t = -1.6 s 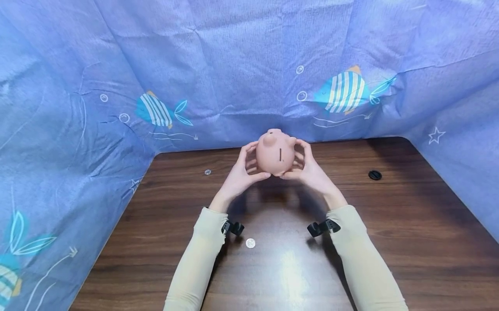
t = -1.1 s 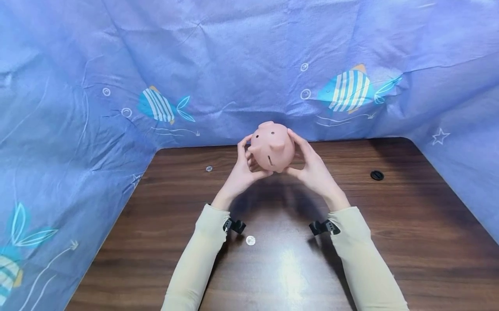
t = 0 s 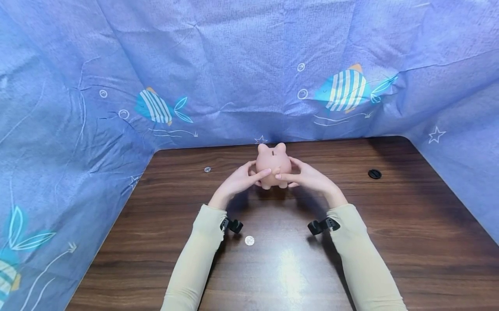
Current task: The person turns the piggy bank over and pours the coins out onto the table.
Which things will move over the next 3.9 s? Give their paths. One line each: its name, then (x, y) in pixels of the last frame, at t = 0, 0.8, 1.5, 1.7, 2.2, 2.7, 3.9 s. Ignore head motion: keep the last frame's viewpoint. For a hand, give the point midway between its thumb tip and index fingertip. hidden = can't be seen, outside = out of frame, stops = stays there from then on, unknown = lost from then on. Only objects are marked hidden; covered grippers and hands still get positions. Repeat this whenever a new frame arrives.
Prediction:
pink piggy bank: (273, 165) (272, 168) (270, 147) (271, 141) (275, 141) (275, 161) (275, 167)
left hand: (265, 167) (263, 169) (259, 152) (258, 147) (261, 149) (265, 162) (266, 168)
right hand: (281, 166) (280, 169) (286, 149) (289, 143) (291, 141) (288, 156) (288, 162)

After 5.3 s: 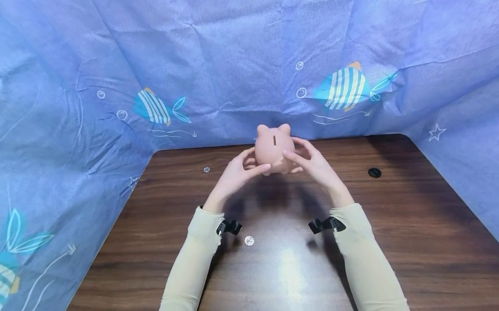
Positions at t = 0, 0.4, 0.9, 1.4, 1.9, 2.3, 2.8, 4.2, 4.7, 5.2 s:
pink piggy bank: (274, 149) (276, 161) (277, 166) (277, 145) (273, 138) (273, 140) (273, 154) (274, 166) (272, 152) (271, 140)
left hand: (265, 156) (267, 166) (266, 170) (262, 151) (256, 146) (259, 148) (263, 159) (264, 168) (262, 155) (259, 145)
right hand: (289, 145) (289, 155) (289, 159) (293, 143) (292, 142) (291, 144) (288, 153) (286, 158) (285, 148) (288, 141)

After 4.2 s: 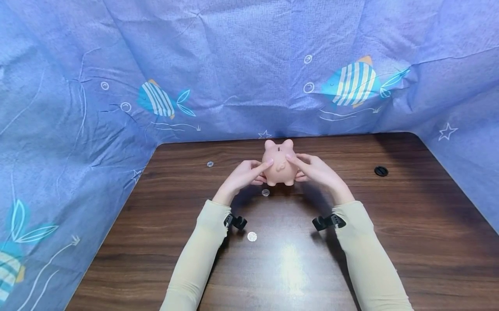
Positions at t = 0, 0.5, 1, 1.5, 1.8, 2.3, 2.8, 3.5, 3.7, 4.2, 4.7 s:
pink piggy bank: (279, 162) (278, 149) (278, 137) (279, 137) (278, 148) (279, 160) (280, 164) (280, 163) (279, 153) (284, 129) (288, 133)
left hand: (269, 165) (268, 152) (265, 142) (265, 143) (266, 151) (269, 162) (270, 165) (269, 164) (268, 156) (268, 133) (273, 138)
right hand: (292, 156) (292, 146) (295, 138) (296, 140) (293, 145) (292, 154) (294, 158) (293, 156) (294, 150) (304, 130) (305, 134)

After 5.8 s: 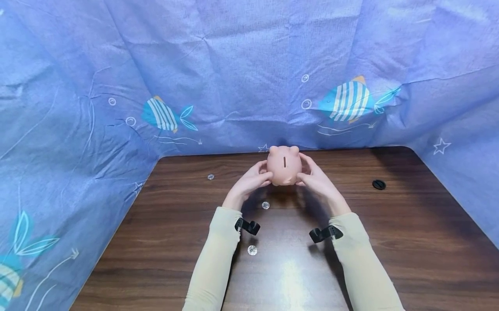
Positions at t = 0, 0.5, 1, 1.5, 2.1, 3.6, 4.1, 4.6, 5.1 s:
pink piggy bank: (284, 165) (290, 138) (290, 139) (283, 170) (284, 161) (283, 167) (294, 132) (282, 150) (282, 168)
left hand: (271, 168) (271, 146) (271, 147) (272, 174) (271, 165) (272, 169) (267, 148) (269, 155) (271, 168)
right hand: (299, 165) (308, 147) (307, 149) (296, 169) (297, 162) (296, 164) (315, 144) (296, 152) (295, 164)

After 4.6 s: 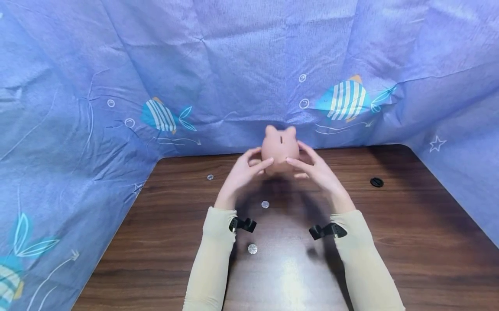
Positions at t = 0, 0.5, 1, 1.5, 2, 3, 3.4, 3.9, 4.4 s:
pink piggy bank: (280, 149) (280, 167) (284, 135) (288, 135) (282, 144) (285, 167) (283, 151) (288, 136) (285, 157)
left hand: (267, 154) (270, 167) (268, 143) (266, 147) (269, 149) (273, 169) (272, 155) (271, 146) (277, 163)
right hand: (294, 150) (293, 163) (301, 141) (307, 146) (298, 146) (297, 165) (298, 153) (308, 147) (298, 157)

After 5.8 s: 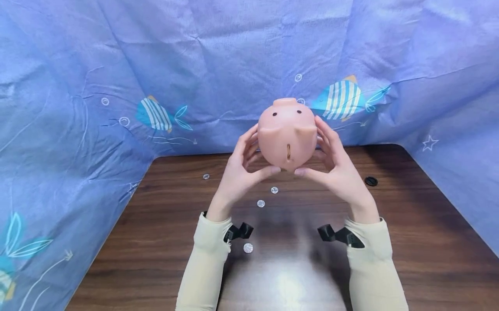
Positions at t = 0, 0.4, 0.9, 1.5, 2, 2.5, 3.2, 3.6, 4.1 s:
pink piggy bank: (287, 134) (292, 143) (279, 160) (281, 142) (284, 139) (281, 162) (284, 149) (283, 167) (283, 165)
left hand: (269, 147) (266, 156) (269, 162) (271, 148) (269, 147) (271, 163) (274, 154) (274, 171) (273, 169)
right hand: (307, 148) (315, 156) (289, 154) (296, 146) (295, 147) (289, 162) (295, 150) (292, 165) (295, 164)

